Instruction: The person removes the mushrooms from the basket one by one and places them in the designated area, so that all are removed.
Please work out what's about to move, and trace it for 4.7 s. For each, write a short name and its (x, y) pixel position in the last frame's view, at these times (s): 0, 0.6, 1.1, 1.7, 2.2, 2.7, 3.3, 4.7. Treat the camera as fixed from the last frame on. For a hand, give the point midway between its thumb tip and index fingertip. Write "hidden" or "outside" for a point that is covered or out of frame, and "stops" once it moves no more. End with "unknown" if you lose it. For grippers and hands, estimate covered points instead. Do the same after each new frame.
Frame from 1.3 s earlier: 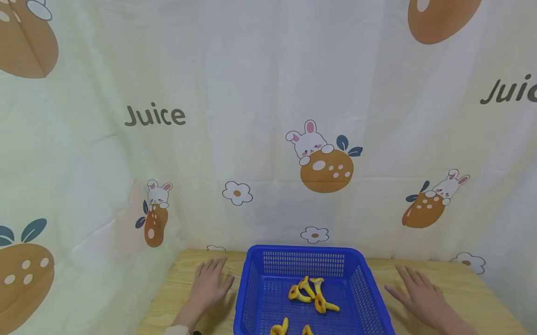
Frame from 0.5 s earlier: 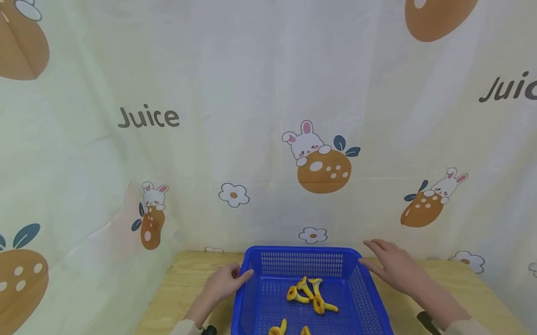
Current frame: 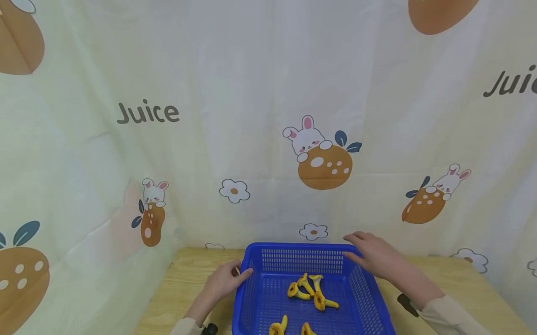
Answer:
yellow chanterelle mushroom: (316, 281) (316, 281) (316, 281) (316, 281) (316, 280) (317, 278) (321, 272) (369, 257)
right hand: (350, 245) (336, 251) (328, 262) (323, 271) (326, 271) (325, 268) (329, 263) (378, 253)

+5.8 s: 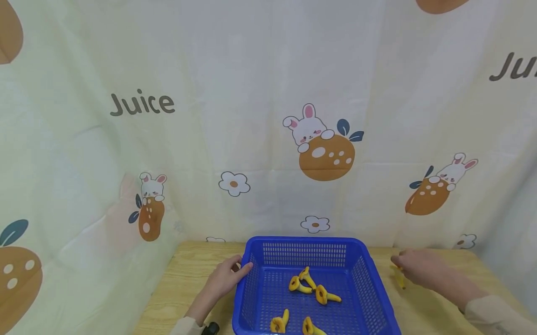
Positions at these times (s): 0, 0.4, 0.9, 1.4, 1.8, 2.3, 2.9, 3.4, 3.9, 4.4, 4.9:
right hand: (404, 268) (402, 272) (400, 271) (401, 269) (398, 262) (392, 247) (363, 242) (333, 245) (316, 263) (311, 268) (309, 270)

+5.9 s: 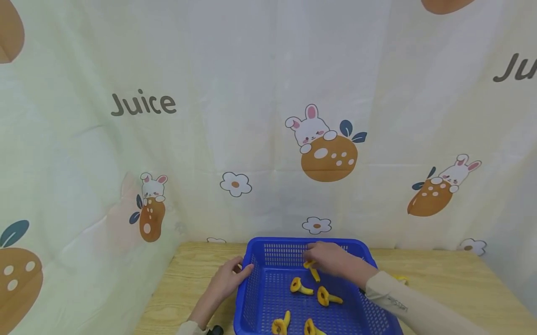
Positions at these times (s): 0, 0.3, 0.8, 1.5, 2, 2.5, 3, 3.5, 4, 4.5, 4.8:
yellow chanterelle mushroom: (312, 269) (318, 265) (331, 255) (348, 246) (368, 245) (393, 251) (410, 265) (418, 281) stops
right hand: (317, 263) (323, 260) (336, 251) (354, 241) (373, 239) (396, 246) (412, 259) (420, 273) (420, 276) (415, 272) (411, 268)

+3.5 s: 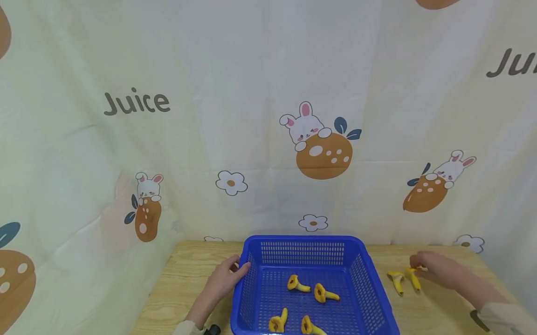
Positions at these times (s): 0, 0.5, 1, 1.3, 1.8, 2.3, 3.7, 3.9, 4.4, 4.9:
right hand: (416, 269) (417, 273) (411, 268) (408, 264) (397, 258) (381, 253) (327, 258) (320, 262) (307, 270) (301, 275)

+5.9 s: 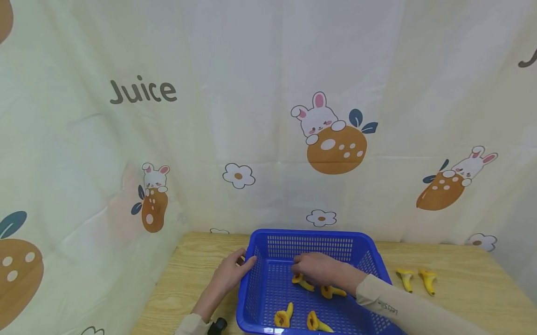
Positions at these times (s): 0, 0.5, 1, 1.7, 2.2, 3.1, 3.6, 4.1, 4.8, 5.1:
yellow chanterelle mushroom: (301, 281) (302, 277) (313, 274) (328, 261) (341, 255) (362, 247) (381, 247) (402, 250) (433, 261) (442, 268)
right hand: (306, 275) (306, 270) (317, 268) (334, 257) (347, 250) (368, 243) (386, 241) (406, 244) (437, 256) (444, 261)

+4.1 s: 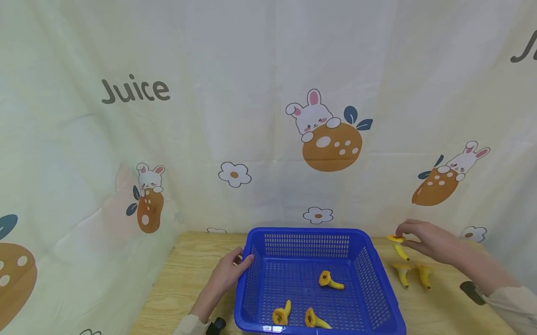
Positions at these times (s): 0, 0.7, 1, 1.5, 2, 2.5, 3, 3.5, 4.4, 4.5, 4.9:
yellow chanterelle mushroom: (398, 246) (429, 256) (437, 263) (444, 274) stops
right hand: (402, 240) (432, 252) (440, 256) (448, 267) (447, 270) (446, 267) (444, 264) (437, 255) (412, 238) (407, 237) (388, 234)

